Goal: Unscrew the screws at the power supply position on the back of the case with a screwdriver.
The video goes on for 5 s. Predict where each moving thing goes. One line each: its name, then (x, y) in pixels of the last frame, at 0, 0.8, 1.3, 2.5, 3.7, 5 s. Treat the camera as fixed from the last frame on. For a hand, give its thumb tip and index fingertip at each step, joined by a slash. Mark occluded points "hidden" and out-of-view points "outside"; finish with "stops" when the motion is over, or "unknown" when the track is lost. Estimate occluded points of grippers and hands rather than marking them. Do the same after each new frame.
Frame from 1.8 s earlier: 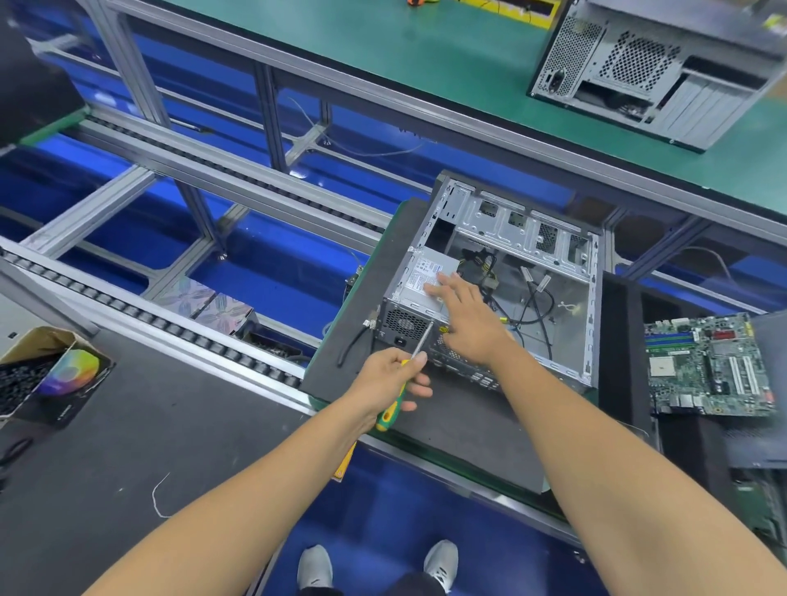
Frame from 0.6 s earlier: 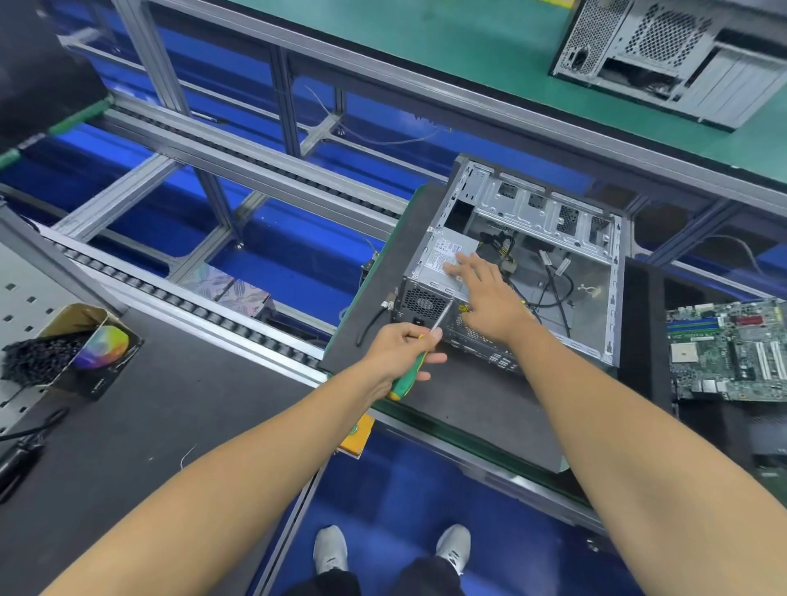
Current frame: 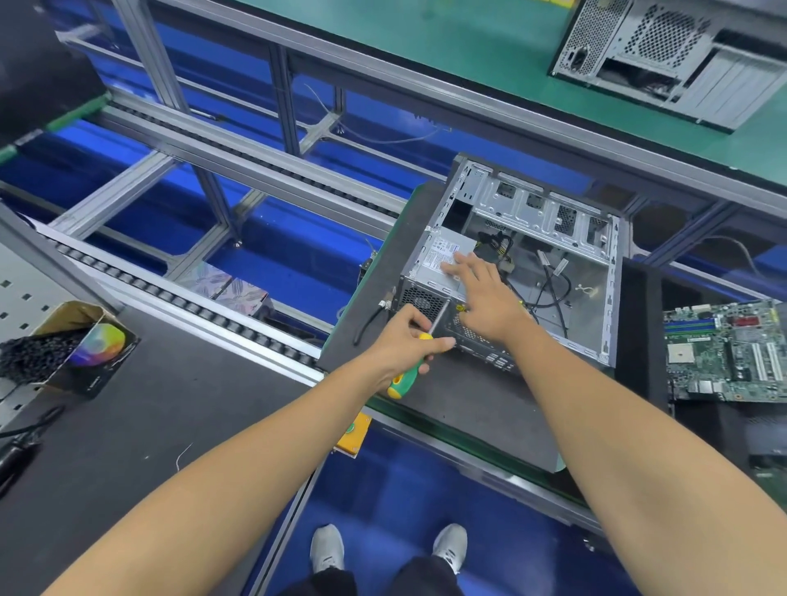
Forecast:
green and yellow screwdriver: (414, 358) (420, 359) (422, 361) (420, 361) (421, 357) (414, 210)
open black computer case with power supply: (516, 268) (516, 268) (516, 268) (516, 268) (516, 268) (565, 298)
left hand: (452, 337)/(429, 331) (424, 322)/(432, 335) (428, 324)/(436, 337) (430, 330)/(435, 338) (436, 323)/(427, 340) (450, 219)/(416, 219)
right hand: (472, 314)/(447, 267) (470, 314)/(447, 268) (470, 315)/(447, 268) (471, 314)/(448, 267) (467, 315)/(463, 280) (565, 242)/(574, 239)

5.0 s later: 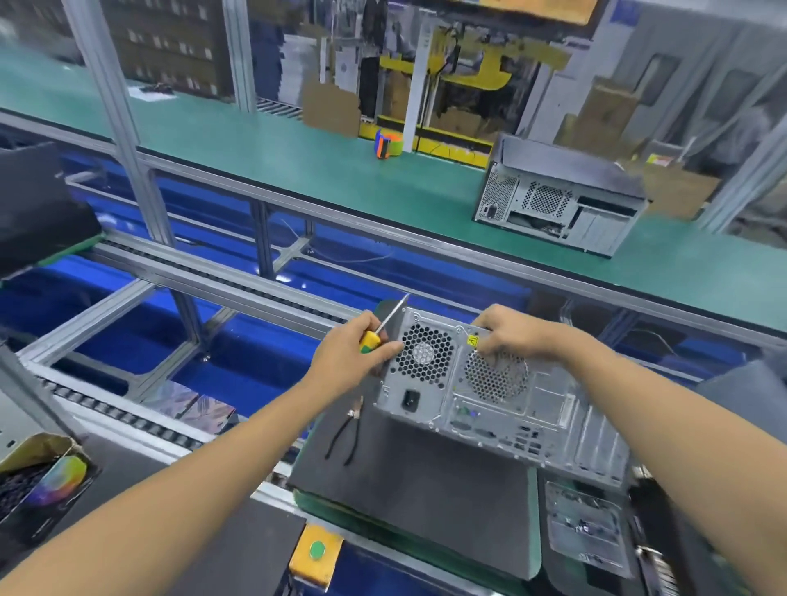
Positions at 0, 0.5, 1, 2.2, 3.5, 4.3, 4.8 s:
green and yellow screwdriver: (373, 337) (380, 261) (398, 242) (476, 172) (477, 189) (475, 191) (472, 193)
open black computer case with power supply: (498, 399) (502, 367) (494, 334) (485, 324) stops
left hand: (401, 343)/(375, 343) (407, 265)/(387, 269) (418, 243)/(401, 251) (466, 188)/(471, 201) (472, 218)/(469, 222) (469, 221)/(472, 224) (464, 220)/(470, 226)
right hand: (488, 356)/(494, 354) (487, 282)/(494, 276) (483, 255)/(491, 256) (487, 142)/(491, 148) (478, 148)/(482, 162) (477, 148)/(489, 162) (470, 148)/(485, 154)

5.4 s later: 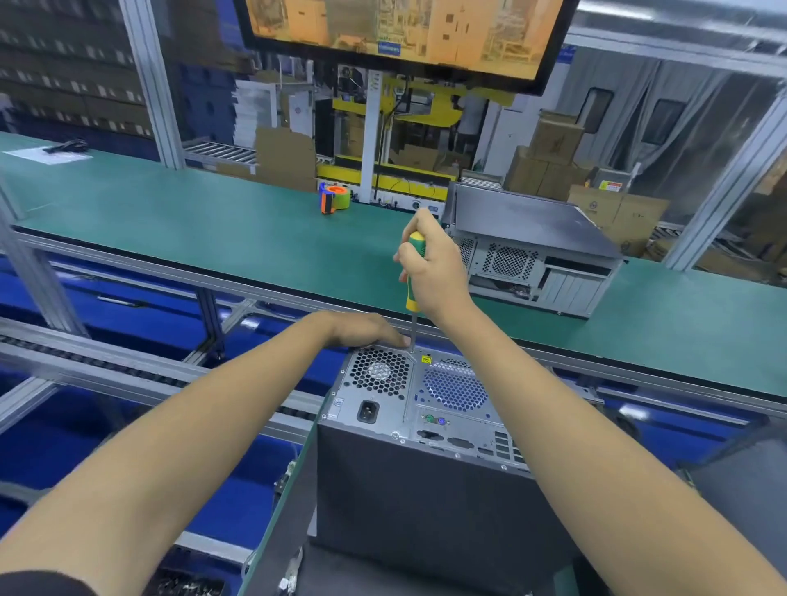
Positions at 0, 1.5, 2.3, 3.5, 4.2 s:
open black computer case with power supply: (443, 469) (439, 471) (463, 466) (463, 454) (462, 455)
left hand: (409, 340)/(405, 361) (383, 342)/(382, 352) stops
right hand: (403, 250)/(405, 248) (401, 249)/(405, 235) (406, 264)/(435, 270) (414, 263)/(427, 252) (413, 258)/(405, 253)

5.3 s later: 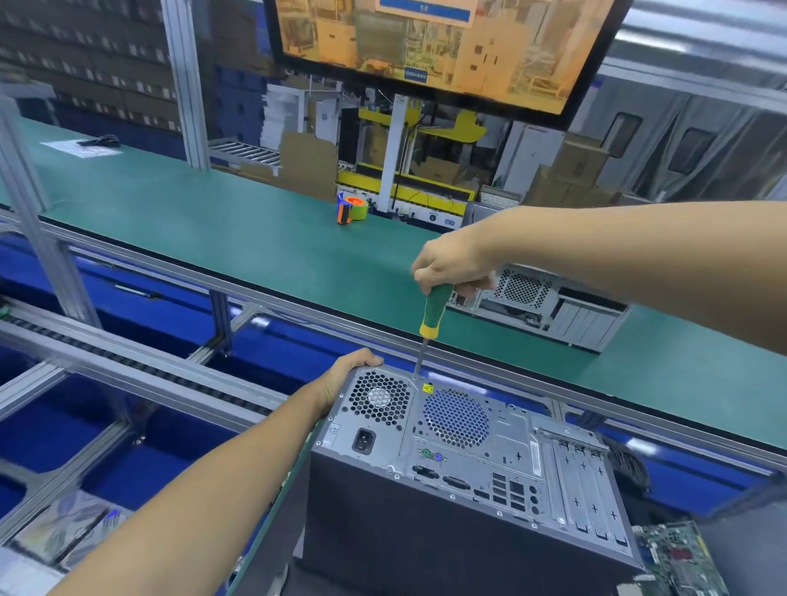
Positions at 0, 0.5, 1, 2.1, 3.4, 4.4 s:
green and yellow screwdriver: (432, 320) (436, 319) (437, 321) (427, 322) (429, 319) (488, 344)
open black computer case with power supply: (461, 494) (463, 492) (463, 492) (464, 493) (458, 517) (458, 517)
left hand: (385, 367)/(379, 379) (382, 365)/(380, 380) (383, 365)/(377, 377) (382, 364)/(378, 376) (422, 380)/(416, 380) (428, 362)/(416, 358)
right hand: (423, 279)/(436, 288) (429, 279)/(439, 284) (431, 283)/(443, 293) (438, 300)/(427, 303) (445, 298)/(434, 316) (516, 353)/(516, 338)

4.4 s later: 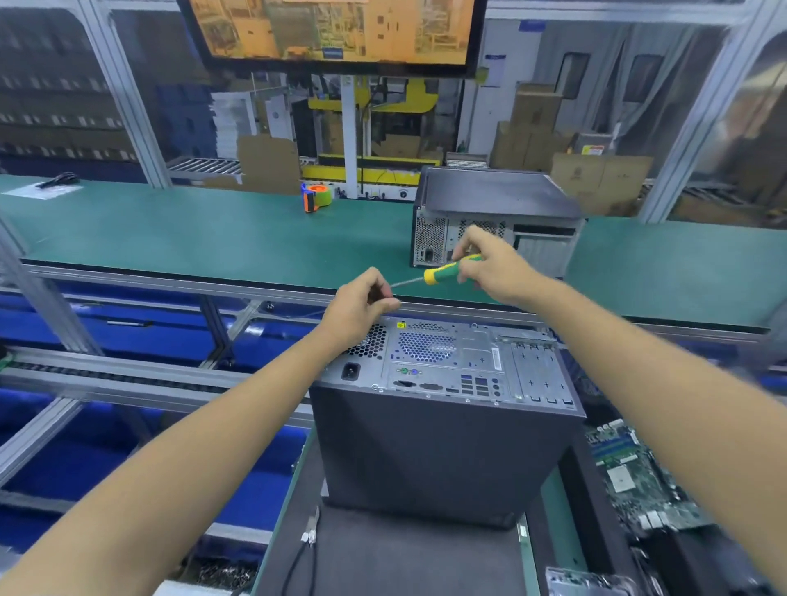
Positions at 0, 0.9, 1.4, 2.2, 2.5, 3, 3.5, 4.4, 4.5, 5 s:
green and yellow screwdriver: (439, 274) (465, 338) (465, 337) (453, 343) (463, 340) (465, 322) (453, 308) (439, 308) (441, 309) (435, 315)
open black computer case with power supply: (440, 418) (440, 418) (440, 418) (441, 418) (452, 414) (441, 415) (427, 424) (454, 438) stops
left hand: (395, 303)/(384, 301) (568, 582)/(579, 584) (582, 573)/(584, 565) (374, 322)/(363, 329) (372, 328)/(371, 330) (345, 348)/(356, 355) (360, 382)/(362, 382) (415, 420)/(426, 426) (429, 429)/(437, 435) (415, 431)/(428, 439)
right hand: (463, 277)/(459, 264) (491, 342)/(488, 339) (494, 339)/(489, 336) (471, 354)/(477, 349) (487, 351)/(492, 344) (489, 331)/(488, 316) (481, 314)/(473, 302) (465, 310)/(460, 299) (468, 310)/(462, 298) (461, 312)/(457, 304)

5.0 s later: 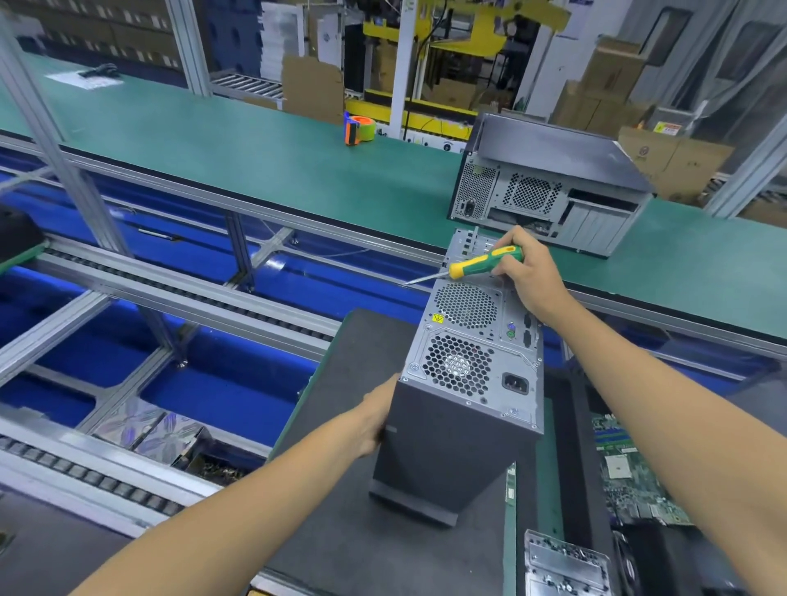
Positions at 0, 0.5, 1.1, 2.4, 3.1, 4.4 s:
green and yellow screwdriver: (470, 267) (498, 230) (446, 286) (449, 297) (435, 293) (441, 307)
left hand: (429, 377)/(439, 388) (428, 344)/(447, 366) (417, 348)/(433, 357) (420, 348)/(443, 363) (414, 346)/(425, 351) (410, 349)/(432, 352)
right hand: (498, 268)/(496, 259) (499, 180)/(513, 188) (444, 227)/(458, 243) (469, 264)/(459, 265) (431, 259)/(448, 257) (485, 269)/(456, 299)

